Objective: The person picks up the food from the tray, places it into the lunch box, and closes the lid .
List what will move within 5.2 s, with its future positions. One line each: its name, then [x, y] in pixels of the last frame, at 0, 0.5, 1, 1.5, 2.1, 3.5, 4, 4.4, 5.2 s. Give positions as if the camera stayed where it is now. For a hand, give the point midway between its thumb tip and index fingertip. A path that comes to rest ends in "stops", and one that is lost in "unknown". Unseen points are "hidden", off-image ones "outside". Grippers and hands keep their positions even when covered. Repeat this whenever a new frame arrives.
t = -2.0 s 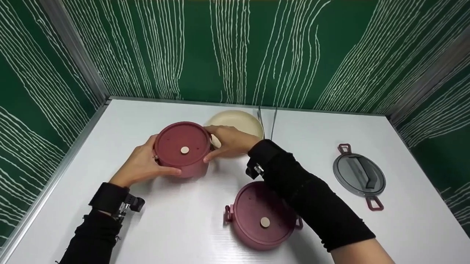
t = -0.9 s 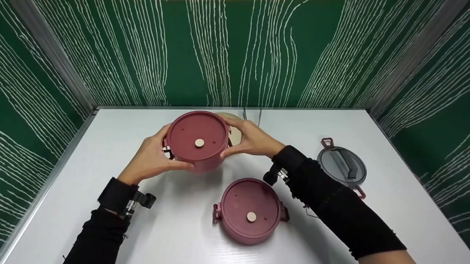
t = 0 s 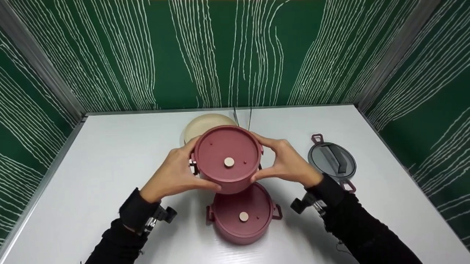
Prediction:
dark red lunch box tier with cream knob: [228, 158] [243, 182] [246, 192] [246, 198] [245, 199] [244, 195] [242, 183] stops
dark red lunch box base tier with side latches: [243, 215] [243, 215] [243, 215] [243, 215] [243, 215] [243, 231] [241, 218] stops
left hand: [228, 160] [241, 182] [245, 192] [245, 200] [244, 202] [222, 206] [221, 197] stops
right hand: [256, 155] [272, 180] [275, 189] [276, 201] [276, 202] [278, 201] [274, 187] stops

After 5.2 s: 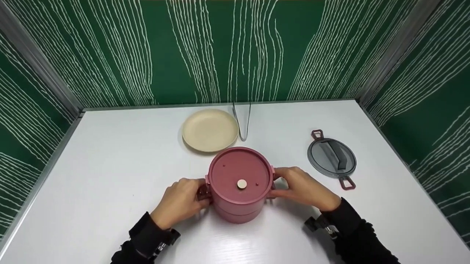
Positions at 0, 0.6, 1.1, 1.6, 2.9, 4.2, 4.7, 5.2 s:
left hand: [219, 196] [220, 195] [221, 175] [223, 159] [223, 164] [224, 165] [225, 165] [228, 162]
right hand: [272, 186] [274, 185] [280, 169] [272, 154] [274, 165] [273, 164] [273, 165] [270, 163]

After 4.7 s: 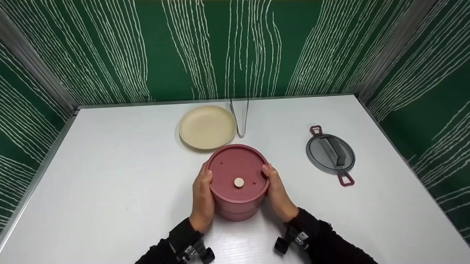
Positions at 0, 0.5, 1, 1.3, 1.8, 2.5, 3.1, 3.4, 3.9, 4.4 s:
left hand: [223, 163] [225, 160] [219, 159] [212, 178] [207, 202] [208, 199] [216, 197] [219, 196] stops
right hand: [271, 162] [268, 160] [271, 154] [280, 171] [285, 191] [281, 189] [279, 188] [280, 188] [275, 186] [274, 186]

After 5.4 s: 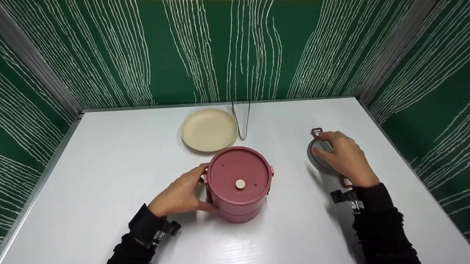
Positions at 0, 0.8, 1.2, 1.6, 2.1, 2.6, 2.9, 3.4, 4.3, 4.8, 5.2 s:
transparent gray lid with handle and red latches: [328, 155] [328, 155] [328, 155] [327, 154] [325, 150] [319, 146] [313, 144] [291, 144] [252, 158] [240, 170] [237, 173]
right hand: [325, 141] [341, 141] [342, 141] [340, 140] [338, 136] [331, 132] [325, 130] [303, 127] [259, 145] [242, 157] [239, 162]

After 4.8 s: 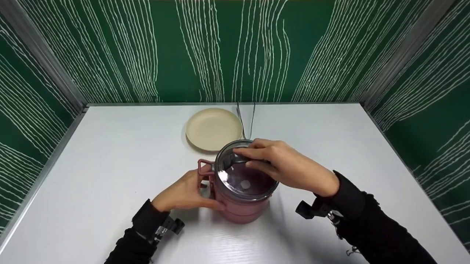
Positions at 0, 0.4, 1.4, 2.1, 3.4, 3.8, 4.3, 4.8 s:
left hand: [236, 186] [237, 187] [230, 177] [223, 176] [222, 172] [223, 162] [227, 144] [226, 145]
right hand: [249, 158] [245, 163] [266, 148] [286, 165] [291, 160] [284, 147] [275, 138] [272, 140]

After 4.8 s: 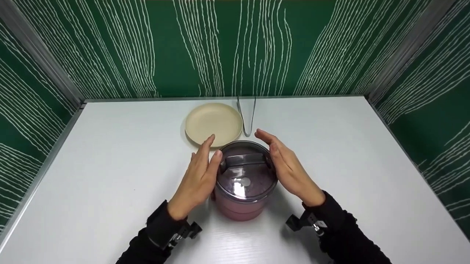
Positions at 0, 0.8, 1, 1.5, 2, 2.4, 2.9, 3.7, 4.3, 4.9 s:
left hand: [226, 142] [229, 146] [229, 146] [230, 147] [220, 140] [214, 137] [216, 135] [222, 132] [226, 133] [226, 134]
right hand: [273, 136] [275, 136] [273, 137] [270, 139] [281, 133] [288, 132] [285, 131] [278, 130] [274, 132] [274, 133]

